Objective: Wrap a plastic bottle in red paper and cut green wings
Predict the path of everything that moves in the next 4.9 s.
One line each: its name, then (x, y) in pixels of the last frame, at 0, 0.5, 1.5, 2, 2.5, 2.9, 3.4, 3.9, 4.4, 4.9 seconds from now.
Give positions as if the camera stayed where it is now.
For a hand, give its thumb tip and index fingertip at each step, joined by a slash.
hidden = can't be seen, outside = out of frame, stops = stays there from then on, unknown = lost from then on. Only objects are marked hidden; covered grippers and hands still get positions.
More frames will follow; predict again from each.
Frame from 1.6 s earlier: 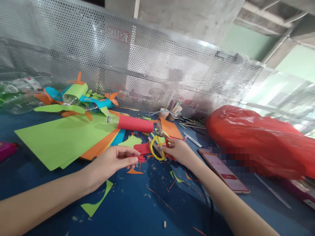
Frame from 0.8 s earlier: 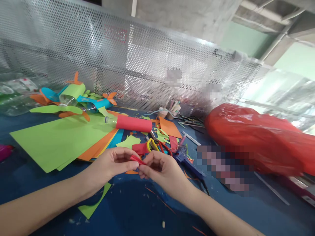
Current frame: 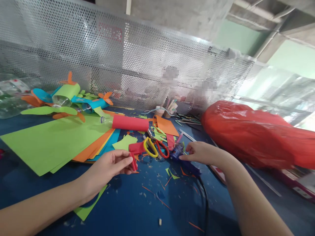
small rolled red paper strip: (134, 161) (132, 161) (128, 153) (130, 155) (129, 154) (130, 153) (130, 154) (127, 148) (126, 147) (126, 149)
blue hot glue gun: (183, 158) (185, 143) (165, 147) (164, 150) (163, 152) (165, 153) (164, 154) (163, 157) (165, 156) (181, 142)
left hand: (136, 157)/(135, 162) (136, 156)/(133, 163) (129, 149)/(128, 151) (130, 152)/(129, 152) (130, 150)/(131, 150) (130, 150)/(131, 150) (131, 151)/(131, 153) (128, 147)/(129, 145) (126, 144)/(127, 142) (127, 146)/(129, 145)
right hand: (181, 157)/(190, 158) (183, 145)/(184, 145) (153, 153)/(159, 168) (151, 156)/(159, 168) (152, 159)/(161, 172) (151, 160)/(160, 172) (151, 161)/(150, 164) (151, 163)/(147, 165) (153, 164)/(155, 170) (177, 146)/(181, 144)

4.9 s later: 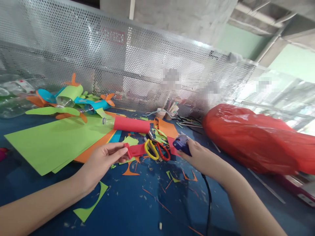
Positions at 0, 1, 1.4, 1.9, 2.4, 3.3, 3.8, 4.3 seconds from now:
small rolled red paper strip: (128, 151) (138, 161) (138, 162) (138, 165) (138, 166) (137, 171) (138, 171) (137, 167)
blue hot glue gun: (183, 145) (183, 158) stops
left hand: (129, 148)/(130, 147) (137, 160)/(138, 159) (137, 161)/(139, 160) (136, 166)/(136, 163) (135, 168)/(135, 165) (128, 171)/(132, 174) (129, 170)/(135, 173) (129, 166)/(130, 169)
right hand: (178, 149)/(182, 147) (137, 171)/(142, 167) (142, 168)/(144, 168) (143, 169)/(143, 172) (143, 168)/(142, 168) (141, 171)/(138, 173) (140, 173)/(136, 171) (142, 169)/(144, 171)

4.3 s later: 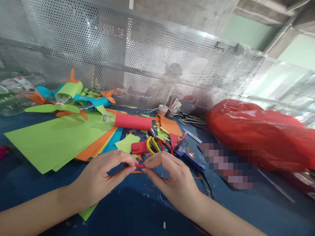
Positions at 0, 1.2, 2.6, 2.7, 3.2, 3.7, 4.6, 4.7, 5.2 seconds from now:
small rolled red paper strip: (139, 166) (137, 166) (140, 164) (150, 155) (164, 150) (165, 152) (174, 136) hidden hidden
left hand: (131, 165)/(132, 168) (131, 166)/(134, 169) (133, 164)/(134, 167) (131, 162)/(132, 166) (126, 155)/(130, 156) (127, 155)/(130, 157) (128, 157)/(131, 158) (129, 157)/(131, 157) (128, 162)/(131, 156)
right hand: (145, 168)/(147, 171) (144, 170)/(141, 172) (146, 165)/(147, 166) (152, 157)/(153, 159) (165, 151)/(165, 151) (166, 152)/(166, 152) (170, 143)/(168, 145) (160, 145)/(158, 144) (146, 157)/(141, 150)

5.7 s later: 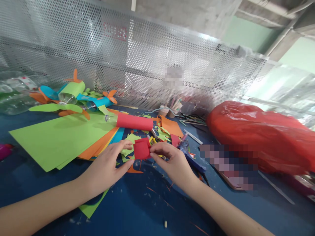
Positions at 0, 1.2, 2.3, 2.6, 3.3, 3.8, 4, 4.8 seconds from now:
small red paper square: (142, 150) (130, 142) (136, 183) (138, 184) (138, 182) (138, 181) (137, 182) (140, 172)
small red paper square: (142, 140) (149, 150) (142, 158) stops
left hand: (133, 158)/(133, 145) (125, 144)/(124, 145) (136, 196)/(134, 194) (131, 187)/(135, 191) (126, 183)/(130, 185) (126, 181)/(132, 184) (134, 188)/(135, 187) (134, 173)/(132, 179)
right hand: (153, 153)/(150, 153) (154, 151)/(154, 148) (143, 191)/(141, 192) (146, 197)/(145, 197) (146, 195)/(149, 191) (150, 190)/(148, 191) (146, 185)/(144, 187) (145, 177)/(141, 181)

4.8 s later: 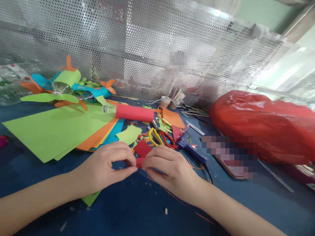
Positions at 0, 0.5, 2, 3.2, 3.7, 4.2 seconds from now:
small red paper square: (140, 163) (138, 169) stops
left hand: (134, 164)/(132, 169) (130, 177)/(127, 184) (131, 175)/(135, 182) (132, 172)/(131, 178) (130, 171)/(131, 172) (135, 176)/(135, 180)
right hand: (146, 167)/(141, 171) (142, 188)/(142, 183) (145, 181)/(143, 182) (145, 178)/(143, 182) (146, 177)/(147, 181) (152, 175)/(145, 177)

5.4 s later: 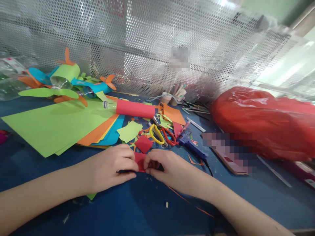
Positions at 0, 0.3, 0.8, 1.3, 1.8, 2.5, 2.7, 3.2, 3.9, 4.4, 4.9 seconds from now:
left hand: (136, 170)/(139, 175) (137, 167)/(139, 173) (137, 168)/(137, 175) (138, 169)/(140, 174) (139, 168)/(138, 174) (138, 167)/(139, 172) (139, 166)/(139, 173) stops
right hand: (152, 170)/(146, 172) (150, 171)/(146, 172) (147, 172)/(147, 172) (145, 172)/(146, 173) (145, 172)/(145, 171) (145, 169)/(146, 169) (145, 168)/(146, 170) (147, 168)/(146, 170) (146, 168)/(145, 169) (146, 168)/(145, 168) (148, 170)/(147, 172)

